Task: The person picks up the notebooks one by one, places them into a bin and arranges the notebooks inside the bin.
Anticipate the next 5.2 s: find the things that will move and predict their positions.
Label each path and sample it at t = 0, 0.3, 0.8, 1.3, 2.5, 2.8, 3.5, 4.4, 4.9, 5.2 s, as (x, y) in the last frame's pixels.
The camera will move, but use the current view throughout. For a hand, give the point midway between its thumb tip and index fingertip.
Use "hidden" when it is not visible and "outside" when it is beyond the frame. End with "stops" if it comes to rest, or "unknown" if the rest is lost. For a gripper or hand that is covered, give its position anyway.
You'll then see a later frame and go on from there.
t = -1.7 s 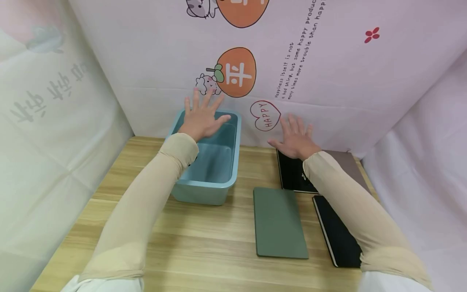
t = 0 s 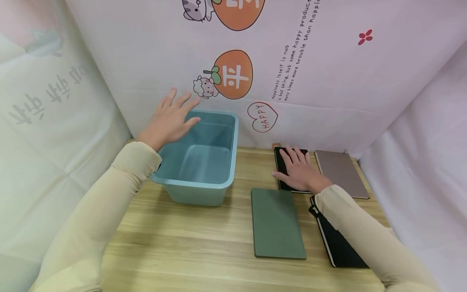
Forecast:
left hand: (204, 108) (200, 111) (190, 120) (182, 128) unknown
right hand: (282, 161) (284, 170) (284, 180) (286, 187) (290, 200) (290, 202) (289, 210) (290, 203) (294, 202) (295, 201)

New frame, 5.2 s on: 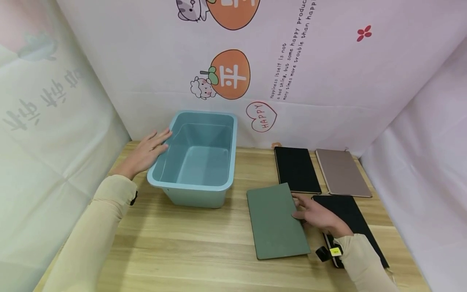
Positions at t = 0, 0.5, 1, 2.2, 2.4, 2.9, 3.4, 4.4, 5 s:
green notebook: (277, 221) (276, 219) (274, 208) (281, 171) (280, 164) (274, 150) (262, 139) (236, 125) (221, 125)
right hand: (296, 202) (295, 198) (296, 188) (309, 154) (307, 148) (302, 135) (290, 124) (265, 113) (250, 114)

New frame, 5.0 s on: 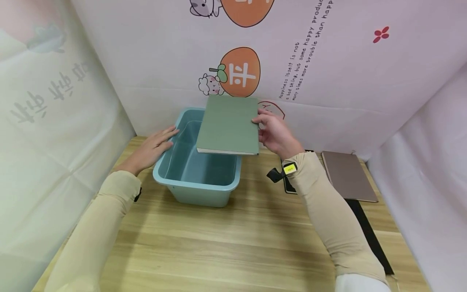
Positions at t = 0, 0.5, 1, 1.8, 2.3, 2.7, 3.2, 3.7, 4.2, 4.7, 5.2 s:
green notebook: (230, 124) (222, 123) (217, 122) (208, 120) (205, 125) (203, 129) (204, 136) (201, 141) (199, 144) stops
right hand: (260, 114) (250, 113) (242, 118) (233, 115) (234, 126) (233, 123) (233, 124) (229, 125) (224, 129) (222, 137) (224, 138)

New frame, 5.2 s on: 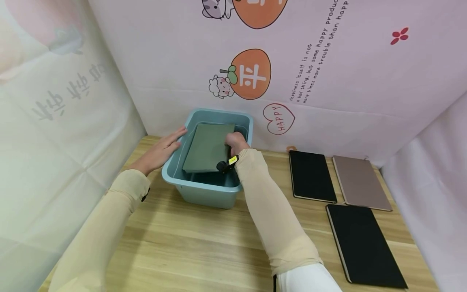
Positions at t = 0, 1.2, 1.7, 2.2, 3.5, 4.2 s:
green notebook: (209, 148) (209, 154) (210, 160) (210, 162) stops
right hand: (233, 139) (230, 143) (228, 144) (226, 156) (210, 124) (216, 113)

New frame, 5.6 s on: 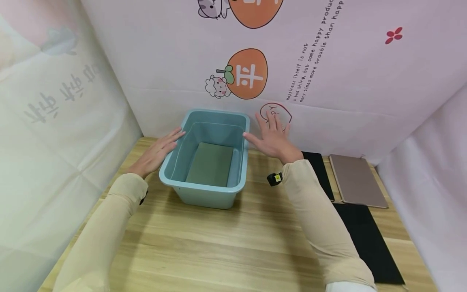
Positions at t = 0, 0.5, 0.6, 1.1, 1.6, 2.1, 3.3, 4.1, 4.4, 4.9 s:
small black notebook: (317, 169) (317, 169) (317, 169) (317, 169) (317, 169) (317, 169) (317, 169) (317, 169) (307, 175) (306, 173)

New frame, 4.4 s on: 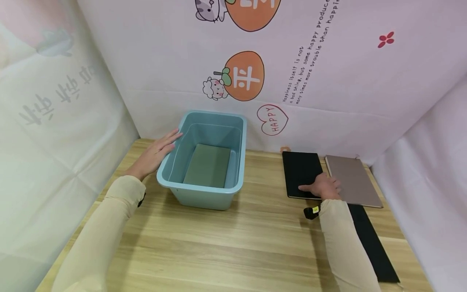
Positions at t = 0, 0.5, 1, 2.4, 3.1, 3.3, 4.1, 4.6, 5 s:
small black notebook: (304, 174) (303, 172) (304, 171) (300, 170) (299, 168) (298, 166) (298, 155) (292, 148) (286, 142)
right hand: (316, 183) (319, 179) (320, 177) (324, 170) (323, 166) (323, 164) (324, 155) (324, 148) (322, 140)

